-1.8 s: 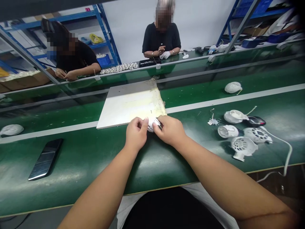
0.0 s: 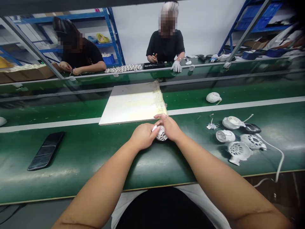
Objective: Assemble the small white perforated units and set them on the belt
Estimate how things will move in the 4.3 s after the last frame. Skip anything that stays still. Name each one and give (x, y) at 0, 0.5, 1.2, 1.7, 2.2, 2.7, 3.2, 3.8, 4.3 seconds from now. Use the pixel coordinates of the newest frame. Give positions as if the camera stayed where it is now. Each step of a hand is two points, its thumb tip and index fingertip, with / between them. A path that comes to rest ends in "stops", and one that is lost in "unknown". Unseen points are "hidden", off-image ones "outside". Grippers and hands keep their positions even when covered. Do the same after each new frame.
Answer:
white perforated round unit: (161, 133) (162, 126) (162, 126) (134, 109) (95, 100) (68, 109) stops
white perforated round unit: (213, 97) (213, 97) (213, 97) (213, 97) (213, 97) (213, 97) (172, 99) (149, 124) (150, 132)
left hand: (160, 128)/(155, 136) (161, 137)/(156, 125) (162, 130)/(155, 136) (129, 109)/(132, 124) (98, 102)/(99, 108) (113, 104)/(113, 103) (145, 120)/(147, 115) (152, 130)/(151, 115) (144, 120)/(153, 126)
right hand: (162, 115)/(155, 118) (166, 111)/(156, 121) (167, 120)/(157, 122) (170, 113)/(160, 113) (157, 118)/(155, 123) (174, 104)/(175, 98) (170, 102)/(170, 100) (154, 128)/(149, 126) (151, 132)/(149, 136)

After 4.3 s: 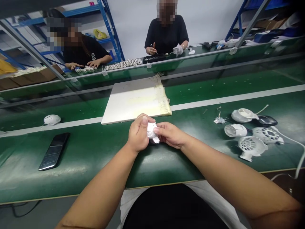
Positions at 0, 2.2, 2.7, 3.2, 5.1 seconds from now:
right hand: (153, 130)/(152, 134) (152, 122)/(152, 121) unknown

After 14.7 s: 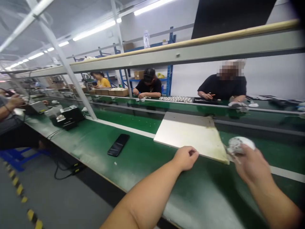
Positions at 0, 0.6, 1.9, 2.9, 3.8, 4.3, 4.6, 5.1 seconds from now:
white perforated round unit: (241, 146) (231, 163) (258, 172) (267, 173) (265, 173) (160, 125) (166, 124) (185, 128)
left hand: (198, 153)/(198, 155) (214, 169)/(205, 151) (219, 162)/(224, 170) (227, 184)/(224, 169) (231, 188)/(228, 171) (156, 119)/(155, 123) (164, 126)/(159, 122) (210, 163)/(208, 166)
right hand: (239, 144)/(243, 140) (212, 159)/(205, 158) (226, 155)/(209, 149) (224, 155)/(216, 148) (224, 154)/(211, 152) (224, 150)/(220, 148) (225, 150)/(220, 149) (244, 141)/(247, 134)

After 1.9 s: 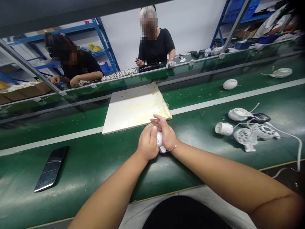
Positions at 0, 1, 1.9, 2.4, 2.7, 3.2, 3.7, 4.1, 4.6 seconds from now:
white perforated round unit: (160, 139) (166, 136) (163, 138) (96, 116) (99, 113) (76, 118) stops
white perforated round unit: (230, 84) (230, 84) (230, 84) (230, 84) (230, 84) (230, 84) (173, 90) (160, 126) (161, 134)
left hand: (157, 127)/(164, 131) (168, 142)/(166, 129) (171, 144)/(168, 130) (93, 110)/(97, 115) (106, 114)/(99, 112) (156, 130)/(157, 132) (153, 126)/(154, 125) (164, 135)/(159, 134) (155, 135)/(157, 120)
right hand: (162, 117)/(153, 116) (161, 118)/(156, 114) (161, 116)/(154, 119) (165, 111)/(162, 111) (165, 111)/(163, 112) (177, 96)/(178, 88) (170, 95)/(176, 89) (166, 115)/(161, 118) (162, 115)/(153, 128)

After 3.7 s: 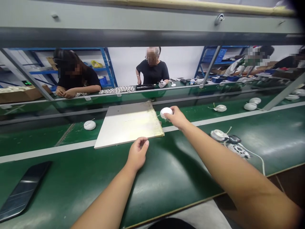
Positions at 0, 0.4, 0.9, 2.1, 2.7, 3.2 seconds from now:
white perforated round unit: (166, 113) (157, 141) (157, 148) (161, 156) (154, 149) (159, 151)
left hand: (148, 141)/(148, 140) (158, 150)/(152, 149) (151, 151)/(152, 136) (148, 144)/(160, 148) (144, 141)/(151, 143) (156, 153)/(156, 143)
right hand: (164, 114)/(169, 110) (160, 132)/(155, 134) (156, 131)/(147, 143) (159, 135)/(150, 136) (149, 141)/(147, 136) (163, 136)/(158, 127)

